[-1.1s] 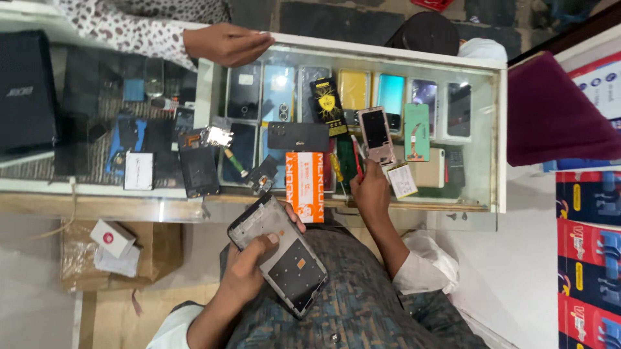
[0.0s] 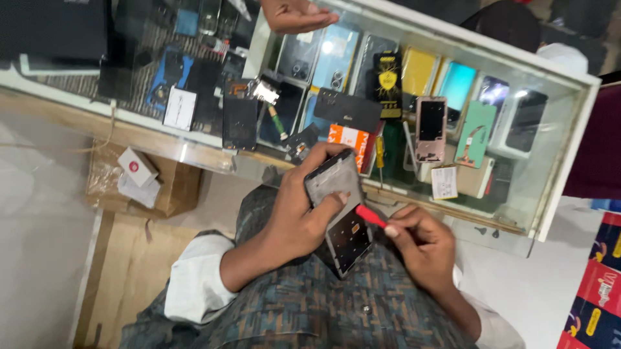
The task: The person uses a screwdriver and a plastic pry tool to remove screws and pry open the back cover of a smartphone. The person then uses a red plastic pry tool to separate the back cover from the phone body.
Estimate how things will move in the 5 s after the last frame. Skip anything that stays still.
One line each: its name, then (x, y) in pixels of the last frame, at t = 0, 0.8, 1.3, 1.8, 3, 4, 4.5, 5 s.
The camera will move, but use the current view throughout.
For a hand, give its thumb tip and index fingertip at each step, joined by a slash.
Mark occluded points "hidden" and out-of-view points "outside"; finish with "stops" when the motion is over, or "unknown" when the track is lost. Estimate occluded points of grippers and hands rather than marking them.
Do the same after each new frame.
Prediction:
silver and black smartphone body: (339, 213) (335, 207) (331, 207) (334, 184) (333, 253) (347, 245) (359, 237) (365, 208)
red plastic pry tool: (390, 228) (392, 215) (416, 190) (415, 206) (446, 184) (396, 194) (418, 197) (407, 191)
left hand: (338, 193)/(345, 153) (330, 195)/(346, 151) (318, 188)/(333, 148) (314, 181)/(311, 136) (349, 230)/(392, 212) (360, 220)/(392, 185) (367, 205)/(389, 176) (365, 188)/(357, 170)
right hand: (388, 222)/(392, 221) (394, 215)/(396, 218) (420, 200)/(421, 201) (398, 207)/(393, 197) (443, 181)/(446, 184) (411, 191)/(429, 187) (417, 189)/(435, 186) (396, 178)/(414, 179)

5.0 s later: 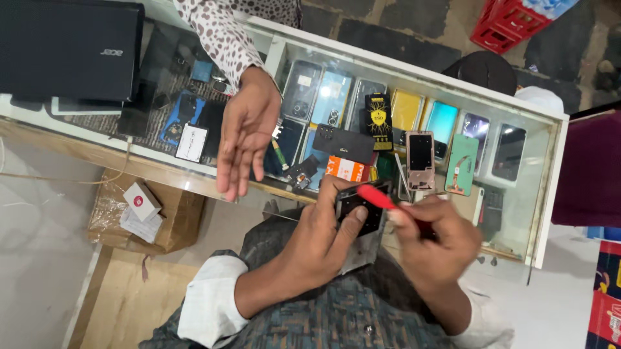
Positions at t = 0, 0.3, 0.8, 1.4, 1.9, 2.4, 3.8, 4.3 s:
silver and black smartphone body: (361, 228) (362, 226) (383, 240) (369, 317) outside outside outside outside
red plastic pry tool: (400, 212) (417, 187) (470, 239) outside outside outside outside outside
left hand: (361, 209)/(353, 193) (364, 203)/(358, 181) (382, 203)/(381, 181) (395, 306)/(407, 291) outside outside outside outside
right hand: (389, 200)/(406, 202) (413, 192)/(426, 199) (478, 218)/(492, 193) (432, 335)/(450, 337) outside outside outside outside

